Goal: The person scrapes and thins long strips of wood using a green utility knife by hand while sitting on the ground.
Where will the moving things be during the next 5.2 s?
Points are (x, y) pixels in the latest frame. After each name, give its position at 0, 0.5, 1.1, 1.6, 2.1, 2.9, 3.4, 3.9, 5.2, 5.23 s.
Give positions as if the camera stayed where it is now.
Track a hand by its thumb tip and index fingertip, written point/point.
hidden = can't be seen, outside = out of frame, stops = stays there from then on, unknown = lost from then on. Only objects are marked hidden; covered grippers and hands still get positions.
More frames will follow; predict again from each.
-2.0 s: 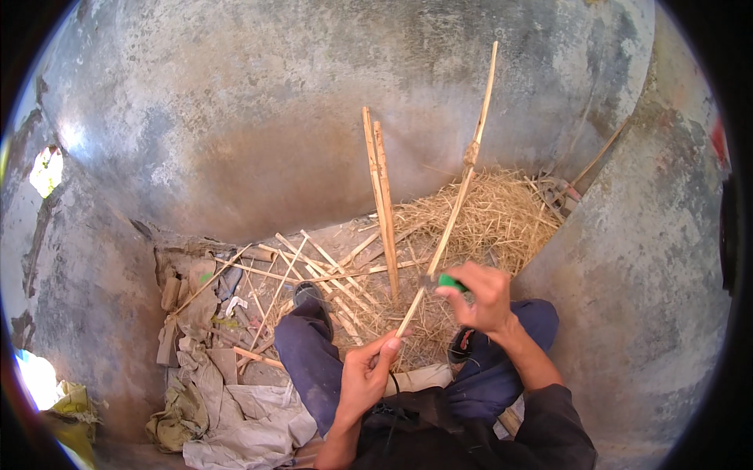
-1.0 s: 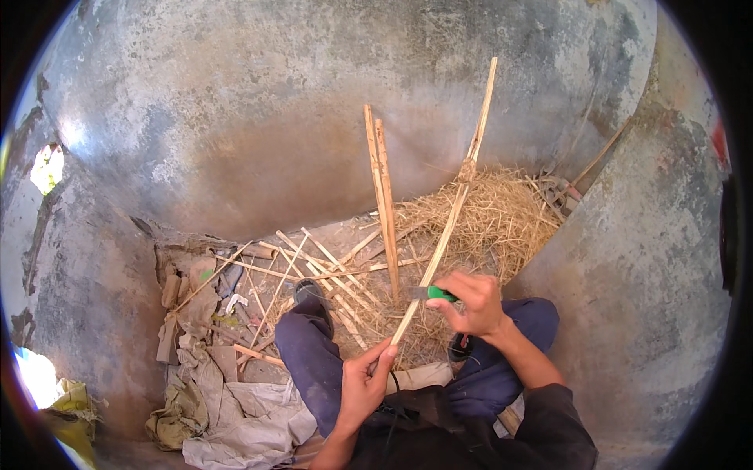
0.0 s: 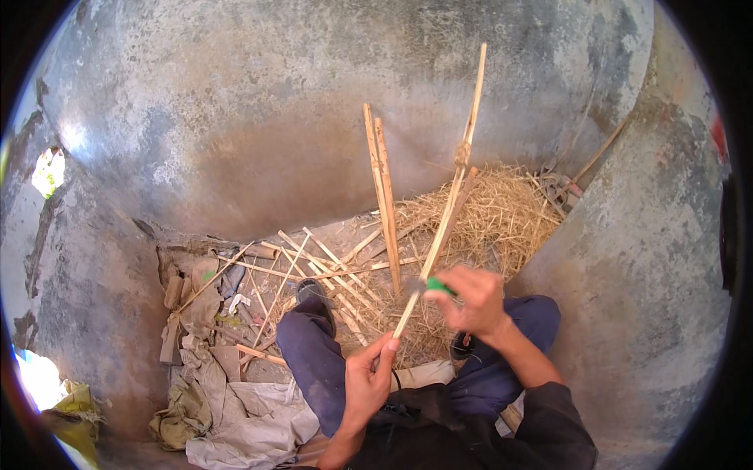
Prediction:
green utility knife: (439, 286) (444, 253) (456, 247) (482, 208) (481, 217) (500, 210) (537, 202) (433, 305) (433, 290) (433, 288)
long thin wood strip with a knot: (446, 219) (435, 229) (422, 233) (437, 240) (437, 249) (446, 243) (452, 245) (455, 201) (467, 186) (465, 186)
left hand: (393, 341)/(402, 332) (389, 351)/(398, 344) (374, 349)/(375, 344) (377, 346)/(373, 343) (374, 348)/(374, 348) (369, 359)/(365, 345) (333, 372)/(339, 382) (385, 338)/(397, 352) (399, 332)/(407, 323) (399, 332)/(407, 323)
right hand: (423, 297)/(435, 283) (444, 249)/(453, 241) (447, 259)/(439, 261) (465, 205)/(462, 207) (457, 219)/(457, 230) (476, 200)/(472, 210) (524, 175)/(515, 179) (420, 313)/(431, 297) (421, 296)/(433, 283) (422, 295)/(433, 282)

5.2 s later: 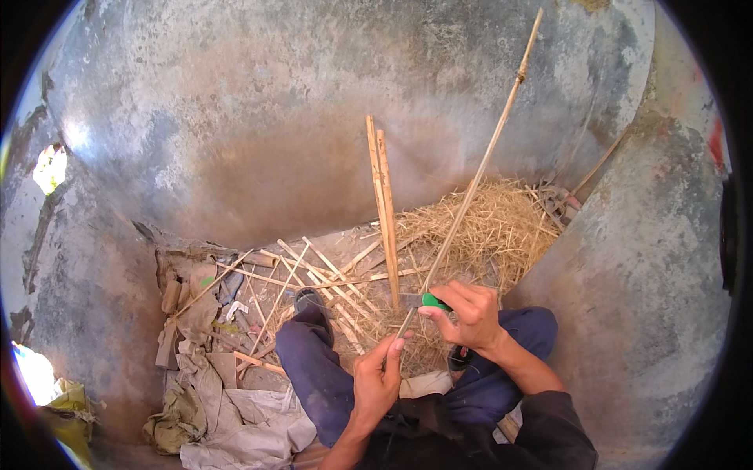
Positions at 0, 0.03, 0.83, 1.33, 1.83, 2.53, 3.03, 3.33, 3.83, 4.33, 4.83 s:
green utility knife: (433, 302) (433, 300) (506, 197) (477, 232) (427, 276) (450, 202) (441, 241) (446, 248) (437, 278) (408, 299) (415, 286)
long thin wood strip with a knot: (467, 200) (465, 200) (443, 258) (414, 231) (380, 298) (418, 200) (391, 254) (404, 270) (406, 285) (391, 289) (391, 293)
left hand: (398, 343)/(406, 334) (399, 342)/(406, 334) (370, 382)/(379, 381) (346, 360)/(359, 364) (315, 355)/(309, 348) (371, 295)/(341, 259) (336, 309)/(329, 295) (356, 350)/(356, 352) (379, 343)/(391, 352) (377, 325)/(387, 330) (376, 336)/(384, 344)
right hand: (421, 308)/(432, 294) (422, 307)/(433, 294) (494, 187)/(493, 194) (464, 232)/(461, 208) (431, 275)/(417, 269) (415, 198)/(410, 191) (403, 238)/(391, 234) (414, 249)/(404, 247) (412, 284)/(417, 280) (399, 307)/(406, 296) (404, 294)/(413, 283)

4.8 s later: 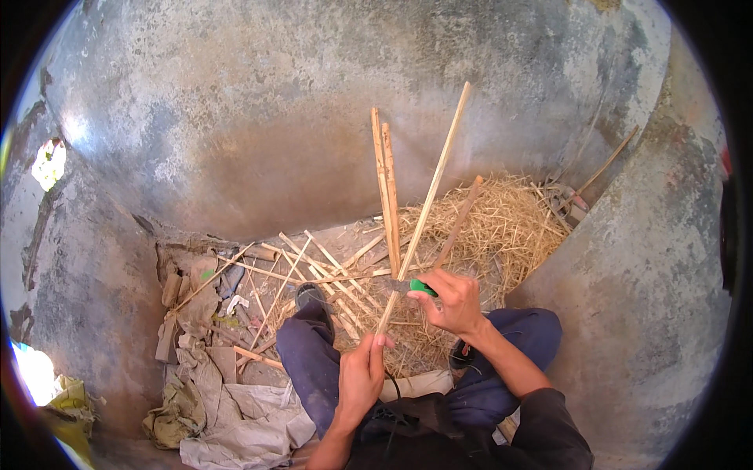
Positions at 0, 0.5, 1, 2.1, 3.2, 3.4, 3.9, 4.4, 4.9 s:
green utility knife: (420, 287) (451, 241) (507, 193) (443, 269) (485, 230) (427, 308) (414, 321) (461, 239) (486, 208)
long thin wood strip with a knot: (395, 294) (399, 317) (403, 326) (397, 310) (382, 324) (386, 327) (392, 326) (388, 343) (363, 339)
left hand: (379, 338)/(387, 345) (379, 368)/(384, 376) (361, 388)/(368, 399) (391, 331)/(398, 331) (372, 352)/(373, 340) (382, 344)/(381, 329) (391, 339)/(390, 339) (385, 357)/(390, 345) (355, 350)/(374, 357)
right hand: (409, 295)/(418, 284) (442, 242)/(448, 237) (506, 178)/(498, 182) (435, 276)/(438, 272) (478, 232)/(474, 231) (418, 317)/(426, 301) (406, 331)/(412, 316) (449, 246)/(452, 236) (479, 207)/(478, 212)

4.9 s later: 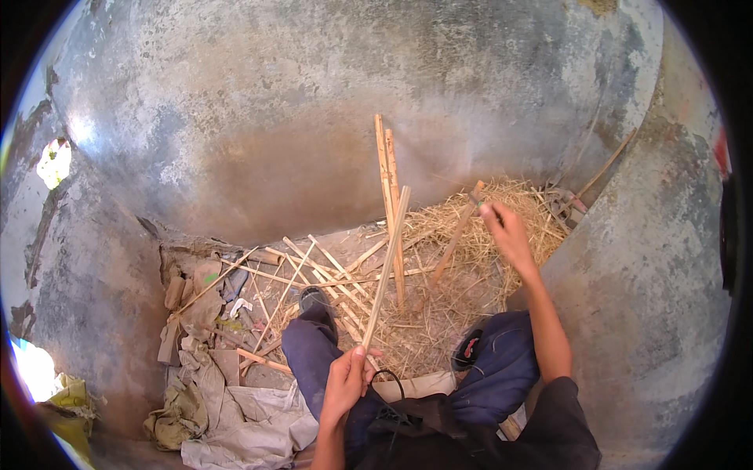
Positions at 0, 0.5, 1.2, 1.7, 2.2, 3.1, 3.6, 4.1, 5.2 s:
green utility knife: (488, 210) (458, 268) (470, 276) (430, 299) (428, 290) (423, 323) (464, 265) (453, 297) (493, 197)
long thin wood strip with a knot: (368, 337) (399, 332) (409, 338) (394, 328) (391, 335) (398, 341) (393, 357) (394, 351) (375, 364)
left hand: (361, 348)/(379, 355) (389, 341)/(400, 359) (405, 343)/(410, 359) (396, 330)/(398, 345) (392, 337)/(389, 348) (397, 344)/(395, 364) (392, 359)/(388, 384) (395, 353)/(390, 379) (374, 366)/(368, 378)
right hand: (481, 209)/(480, 214) (437, 275)/(430, 265) (453, 270)/(439, 269) (422, 305)/(429, 294) (422, 292)/(431, 281) (415, 333)/(424, 317) (455, 267)/(458, 259) (440, 302)/(448, 291) (481, 196)/(484, 194)

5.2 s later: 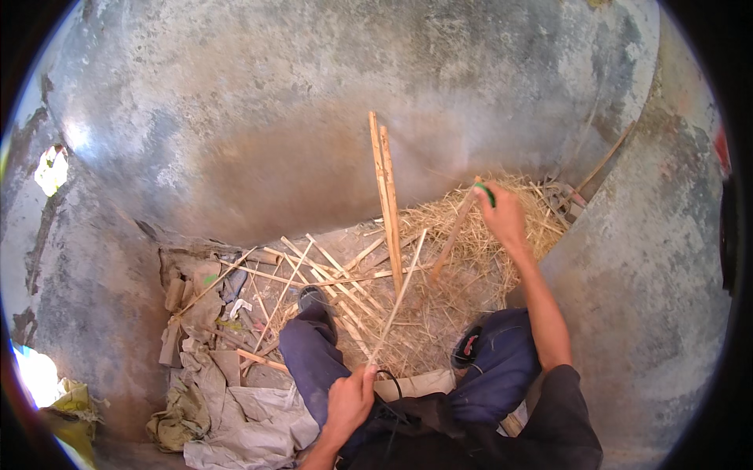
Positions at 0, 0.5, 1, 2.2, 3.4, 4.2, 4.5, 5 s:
green utility knife: (486, 193) (457, 250) (451, 281) (543, 210) (389, 241) (404, 351) (384, 366) (373, 377)
long thin wood strip with a knot: (371, 364) (349, 275) (354, 266) (558, 202) hidden hidden hidden hidden
left hand: (369, 366)/(364, 378) (357, 280)/(347, 272) (383, 274)/(384, 259) (364, 287)/(356, 269) (364, 301)/(351, 293) (349, 304)/(336, 299) (319, 303)/(315, 298) (329, 308)/(319, 304)
right hand: (473, 192)/(477, 190) (447, 258)/(457, 234) (444, 289)/(447, 278) (530, 211)/(530, 213) (388, 244)/(383, 239) (405, 357)/(404, 354) (388, 369)/(378, 359) (372, 385)/(375, 381)

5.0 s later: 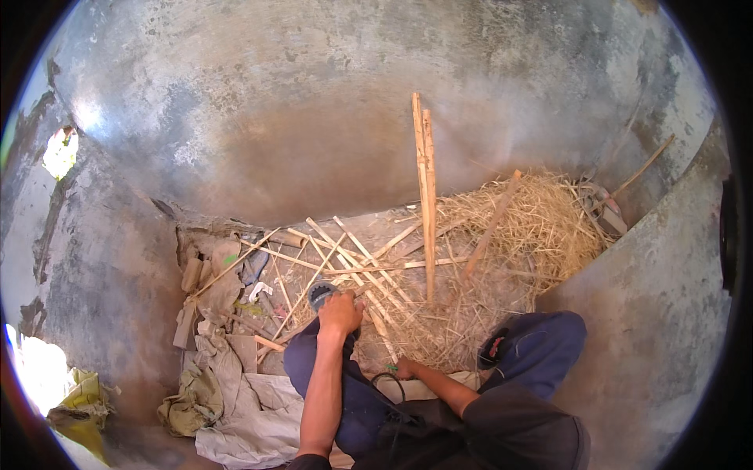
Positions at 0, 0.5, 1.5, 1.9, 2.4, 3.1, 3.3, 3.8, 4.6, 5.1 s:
green utility knife: (394, 368) (398, 365) (441, 341) (426, 305) (424, 289) (483, 260) (478, 247) (512, 240) (503, 325) (473, 344)
wide split wood strip: (382, 331) (384, 332) (402, 330) (404, 285) (413, 261) (392, 244) (426, 257) (465, 283) (455, 380) (469, 385)
left hand: (363, 303)/(351, 297) (370, 302)/(355, 296) (368, 291)/(343, 270) (388, 264)/(372, 250) (404, 262)/(399, 248) (379, 237)/(382, 230) (414, 252)/(413, 242) (459, 280)/(461, 277) (455, 344)/(445, 341) (462, 351)/(449, 354)
right hand: (393, 377)/(396, 373) (396, 371)/(400, 366) (427, 351)/(419, 346) (408, 318)/(407, 305) (407, 305)/(407, 294) (465, 254)/(460, 253) (455, 246)/(449, 230) (484, 238)/(479, 228) (492, 330)/(500, 312) (467, 354)/(482, 336)

